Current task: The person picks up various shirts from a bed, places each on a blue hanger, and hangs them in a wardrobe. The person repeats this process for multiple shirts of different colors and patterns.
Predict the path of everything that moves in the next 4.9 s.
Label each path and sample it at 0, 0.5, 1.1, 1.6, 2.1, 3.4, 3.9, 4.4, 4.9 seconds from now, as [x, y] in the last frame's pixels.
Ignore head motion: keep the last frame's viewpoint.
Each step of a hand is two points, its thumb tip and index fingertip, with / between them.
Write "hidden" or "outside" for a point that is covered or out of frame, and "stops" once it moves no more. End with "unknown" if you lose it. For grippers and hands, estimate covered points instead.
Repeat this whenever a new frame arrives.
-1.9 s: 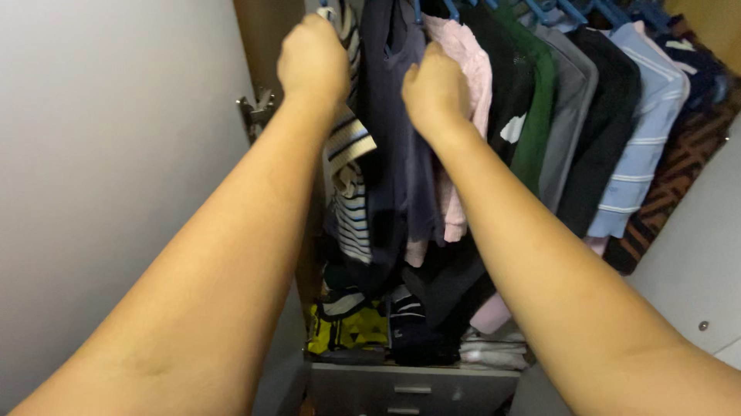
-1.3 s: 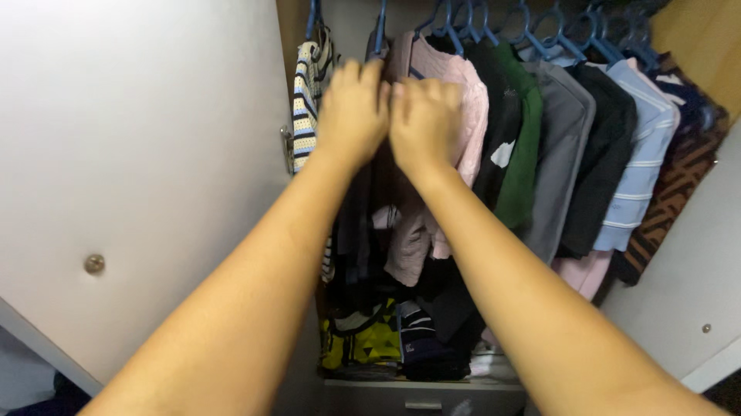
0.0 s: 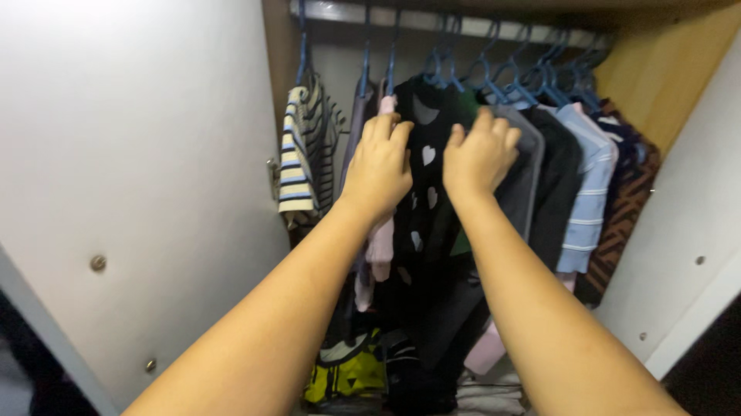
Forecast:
pink textured knit top: [382, 225] [387, 184] stops
black top with white hearts: [426, 179] [415, 219] [401, 230] [402, 174] stops
dark green shirt: [465, 116] [477, 135] [431, 202] [437, 164] [435, 122] stops
gray shirt: [521, 185] [521, 185] [502, 167] [473, 181] [460, 202] [437, 249] [433, 250] [439, 252] [447, 254]
black printed T-shirt: [556, 185] [556, 185] [556, 185] [556, 185] [536, 203] [501, 194] [481, 193] [472, 192] [472, 192]
light blue striped shirt: [588, 185] [588, 185] [588, 185] [588, 185] [588, 185] [571, 140] [512, 222] [495, 204] [515, 190]
smooth light pink shirt: [486, 347] [486, 347] [486, 347] [486, 347] [486, 347] [486, 347] [559, 225] [562, 194] [543, 239]
left hand: [404, 153]/[408, 125] [432, 105]/[432, 101] [431, 140]/[418, 122] [453, 159]/[443, 129] [459, 173]/[447, 142] [457, 187]/[452, 156] [457, 181]/[451, 138] [463, 183]/[457, 139] [462, 190]/[470, 145]
right hand: [457, 128]/[478, 113] [407, 133]/[425, 126] [435, 134]/[448, 124] [492, 140]/[503, 135] [496, 137]/[516, 127] [576, 159]/[613, 144] [528, 138]/[537, 125] [496, 150]/[515, 129] [555, 132]/[591, 120]

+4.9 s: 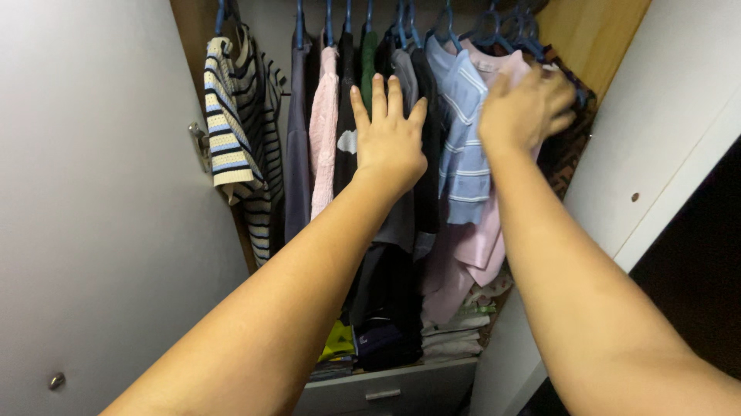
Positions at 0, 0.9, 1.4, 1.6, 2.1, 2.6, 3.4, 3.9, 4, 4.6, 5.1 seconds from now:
cream striped knit shirt: [232, 121] [232, 121] [230, 69] [231, 61] [256, 74] [230, 199] stops
dusty purple shirt: [298, 144] [298, 144] [298, 144] [298, 144] [298, 144] [278, 111] [283, 224] stops
pink textured knit top: [323, 133] [323, 133] [323, 133] [323, 133] [323, 133] [303, 156] [317, 218] stops
gray shirt: [399, 214] [399, 213] [404, 140] [404, 140] [404, 140] [428, 151] [408, 226] stops
black printed T-shirt: [428, 156] [428, 156] [428, 156] [428, 156] [428, 156] [465, 135] [435, 222] stops
smooth light pink shirt: [492, 191] [477, 252] stops
white wardrobe door: [648, 168] [648, 168] [648, 168] [648, 168] [648, 168] [648, 168] [648, 168] [648, 168] [648, 168] [648, 168] [584, 389]
left hand: [412, 146]/[416, 98] [427, 130]/[415, 103] [258, 107]/[207, 56] [236, 97]/[198, 56] [257, 101]/[237, 71] [287, 179]/[286, 129] [305, 321]/[304, 296] [312, 339]/[313, 320] [313, 350]/[314, 329] outside/[319, 411] outside
right hand: [501, 80]/[534, 66] [532, 110]/[573, 87] [372, 122]/[367, 108] [311, 147]/[311, 122] [329, 156]/[331, 123] [456, 196]/[466, 158] [402, 261]/[428, 242] [355, 331]/[363, 296] [356, 340]/[362, 307] [435, 376]/[434, 357] [528, 329]/[605, 315]

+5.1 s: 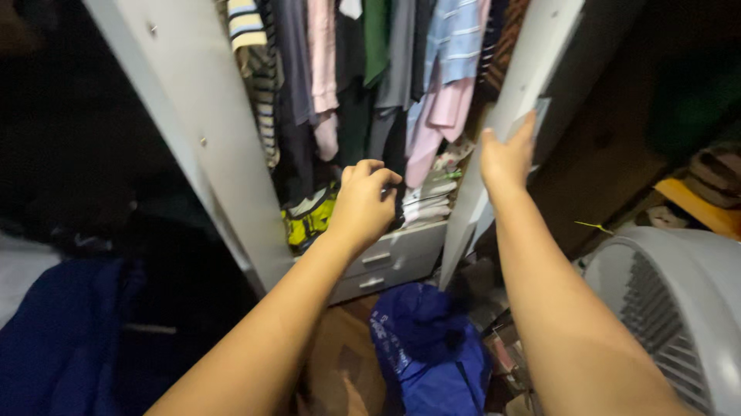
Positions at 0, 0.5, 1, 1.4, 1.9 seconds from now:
white wardrobe door: [519, 110] [519, 79] [493, 47] [481, 40] [459, 36]
left hand: [393, 193]/[397, 183] [417, 162]/[421, 151] [387, 140]/[389, 127] [369, 134]/[368, 121] [347, 142]/[344, 128]
right hand: [487, 131]/[536, 111] [473, 127]/[517, 102] [426, 114]/[460, 86] [397, 105]/[426, 70] [394, 105]/[402, 56]

